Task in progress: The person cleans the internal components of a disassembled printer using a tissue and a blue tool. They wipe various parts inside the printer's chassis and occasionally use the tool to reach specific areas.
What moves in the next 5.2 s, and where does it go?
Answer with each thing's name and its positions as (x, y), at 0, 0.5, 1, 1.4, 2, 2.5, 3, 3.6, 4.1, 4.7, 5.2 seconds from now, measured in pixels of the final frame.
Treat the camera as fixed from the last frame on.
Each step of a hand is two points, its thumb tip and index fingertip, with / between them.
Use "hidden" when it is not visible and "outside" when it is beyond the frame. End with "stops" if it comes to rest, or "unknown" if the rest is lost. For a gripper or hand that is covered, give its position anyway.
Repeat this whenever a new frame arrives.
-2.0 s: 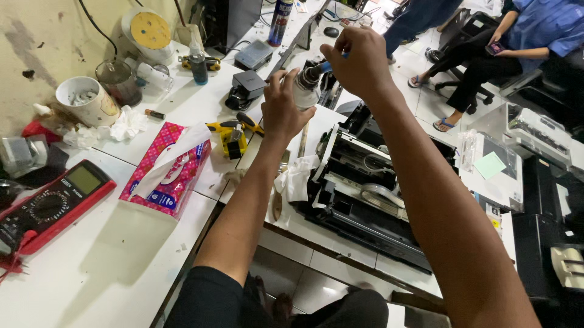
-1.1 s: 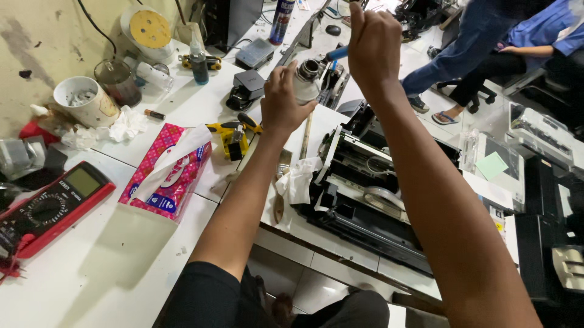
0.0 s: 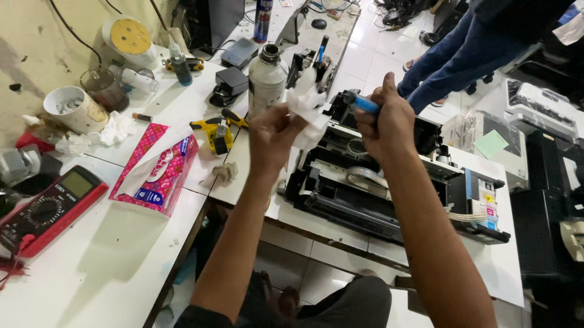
blue syringe: (365, 105) (363, 128) (393, 140) (439, 181) (449, 201) (440, 197) (457, 212) (469, 192) (444, 205) (464, 198) (495, 204)
crumpled white tissue: (308, 108) (342, 114) (377, 117) (430, 156) (459, 187) (438, 182) (445, 200) (409, 150) (421, 172) (285, 148) hidden
left hand: (311, 115)/(304, 106) (341, 127)/(342, 121) (369, 114)/(373, 121) (429, 150)/(424, 155) (444, 187)/(458, 177) (437, 172)/(437, 163) (439, 191)/(440, 196) (396, 154)/(401, 153) (417, 178)/(416, 182) (284, 144)/(276, 132) (324, 138)/(323, 130)
right hand: (393, 71)/(384, 102) (401, 111)/(373, 134) (387, 139)/(392, 138) (467, 160)/(430, 166) (464, 189)/(454, 193) (448, 194)/(446, 197) (456, 208)/(463, 208) (486, 188)/(481, 195) (429, 193)/(438, 194) (472, 200)/(472, 199) (499, 206)/(504, 201)

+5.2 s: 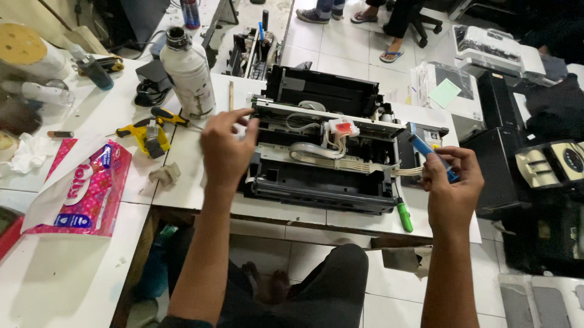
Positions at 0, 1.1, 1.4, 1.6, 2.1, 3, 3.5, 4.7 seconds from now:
blue syringe: (429, 153) (384, 136) (420, 148) (389, 124) (359, 123) (392, 92) (432, 146) (433, 145)
left hand: (253, 120)/(251, 112) (336, 137)/(344, 121) (339, 131)/(346, 118) (341, 131)/(346, 115) (326, 139)/(329, 140) (334, 144)/(340, 121) (335, 146)/(333, 126) (334, 136)/(339, 118)
right hand: (432, 155)/(437, 149) (396, 144)/(402, 123) (407, 157)/(406, 155) (351, 132)/(374, 133) (350, 122)/(354, 124) (379, 100)/(377, 111) (426, 151)/(441, 153) (426, 150)/(439, 148)

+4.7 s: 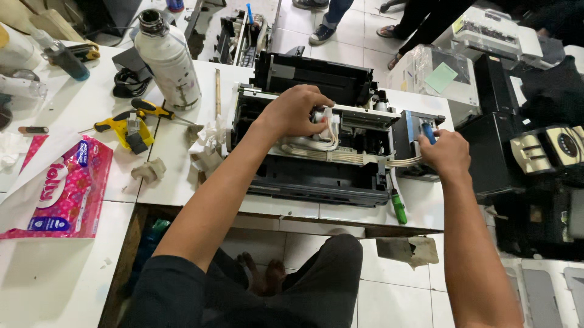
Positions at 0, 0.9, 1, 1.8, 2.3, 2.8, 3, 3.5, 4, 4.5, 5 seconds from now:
left hand: (326, 127)/(330, 107) (317, 127)/(311, 132) (313, 132)/(313, 133) (315, 136)/(312, 133) (315, 135)/(313, 136) (320, 134)/(318, 134) (316, 127)/(315, 122) (319, 124)/(316, 118) (317, 124)/(316, 119) (317, 120)/(317, 119) (315, 118)/(318, 118)
right hand: (422, 139)/(435, 136) (430, 126)/(446, 122) (408, 114)/(416, 102) (325, 115)/(325, 107) (323, 120)/(326, 110) (326, 122)/(328, 112) (323, 121)/(327, 113) (316, 120)/(322, 115) (316, 115)/(321, 112) (326, 113)/(325, 111) (323, 116)/(320, 117)

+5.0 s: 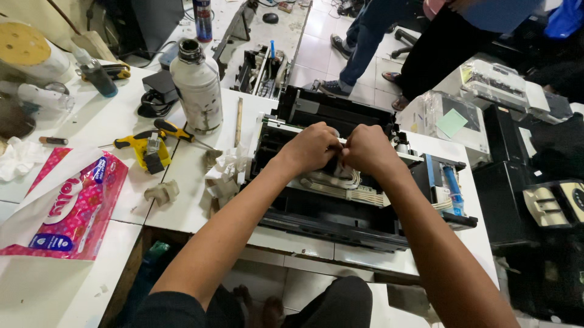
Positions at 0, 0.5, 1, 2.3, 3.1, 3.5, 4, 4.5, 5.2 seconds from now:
blue syringe: (454, 188) (454, 188) (454, 188) (417, 124) (347, 130) (349, 133) stops
small white and red ink cartridge: (341, 155) (350, 160) (350, 161) (357, 160) (350, 155) (350, 155) (349, 152) (348, 147) (345, 149)
left hand: (336, 153)/(338, 153) (337, 159)/(349, 156) (339, 164)/(337, 163) (372, 143)/(371, 137) (345, 142)/(339, 133) (344, 143)/(339, 134) (344, 142)/(340, 135) (343, 147)/(340, 135) (346, 153)/(341, 135)
right hand: (344, 152)/(341, 153) (375, 147)/(372, 139) (389, 153)/(384, 144) (417, 142)/(419, 138) (350, 163)/(353, 150) (354, 162)/(352, 151) (349, 155)/(355, 150) (347, 149)/(355, 149) (351, 150)/(355, 148)

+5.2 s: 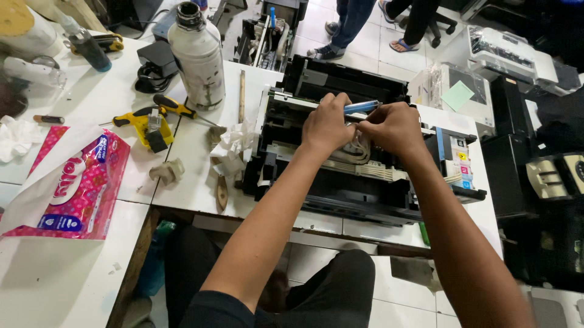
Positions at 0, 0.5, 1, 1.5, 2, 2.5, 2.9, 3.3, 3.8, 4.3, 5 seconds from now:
blue syringe: (360, 108) (360, 107) (363, 106) (361, 106) (361, 104) (361, 102) (361, 101) (363, 95) (388, 114) (406, 113) (434, 128)
small white and red ink cartridge: (354, 123) (353, 124) (355, 128) (353, 128) (355, 129) (356, 128) (372, 127) (375, 135) (379, 135) stops
left hand: (355, 127)/(350, 109) (353, 129)/(349, 108) (360, 133)/(350, 110) (362, 137)/(350, 109) (362, 137)/(348, 110) (359, 136)/(349, 108) (359, 139)/(348, 108) (357, 122)/(353, 104) (386, 125)/(389, 108) (387, 140)/(392, 111) (389, 142)/(392, 126)
right hand: (360, 124)/(364, 122) (359, 122)/(363, 121) (361, 122)/(363, 119) (360, 125)/(362, 123) (362, 125)/(366, 124) (356, 127)/(367, 132) (371, 132)/(381, 134) (379, 145)/(383, 146) (381, 149)/(383, 141) (422, 108)/(419, 101) (427, 136)/(425, 119)

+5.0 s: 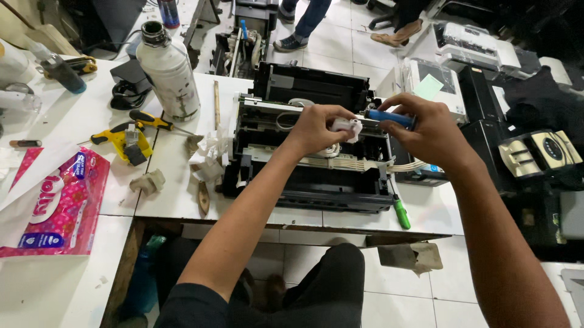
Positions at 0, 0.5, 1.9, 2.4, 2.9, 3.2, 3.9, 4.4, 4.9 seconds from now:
blue syringe: (390, 118) (390, 119) (377, 105) (374, 108) (372, 110) (368, 105) (361, 105) (362, 103) (356, 88)
left hand: (354, 135)/(356, 119) (355, 135)/(358, 121) (354, 136)/(358, 105) (352, 135)/(357, 106) (351, 136)/(358, 117) (351, 134)/(353, 107) (343, 134)/(343, 114) (342, 123)/(343, 118) (339, 124)/(346, 113)
right hand: (384, 125)/(381, 110) (383, 129)/(379, 116) (388, 77)/(392, 79) (388, 90)/(392, 97) (380, 93)/(389, 100) (375, 89)/(385, 95) (371, 93)/(384, 96) (369, 90)/(384, 95) (360, 89)/(373, 70)

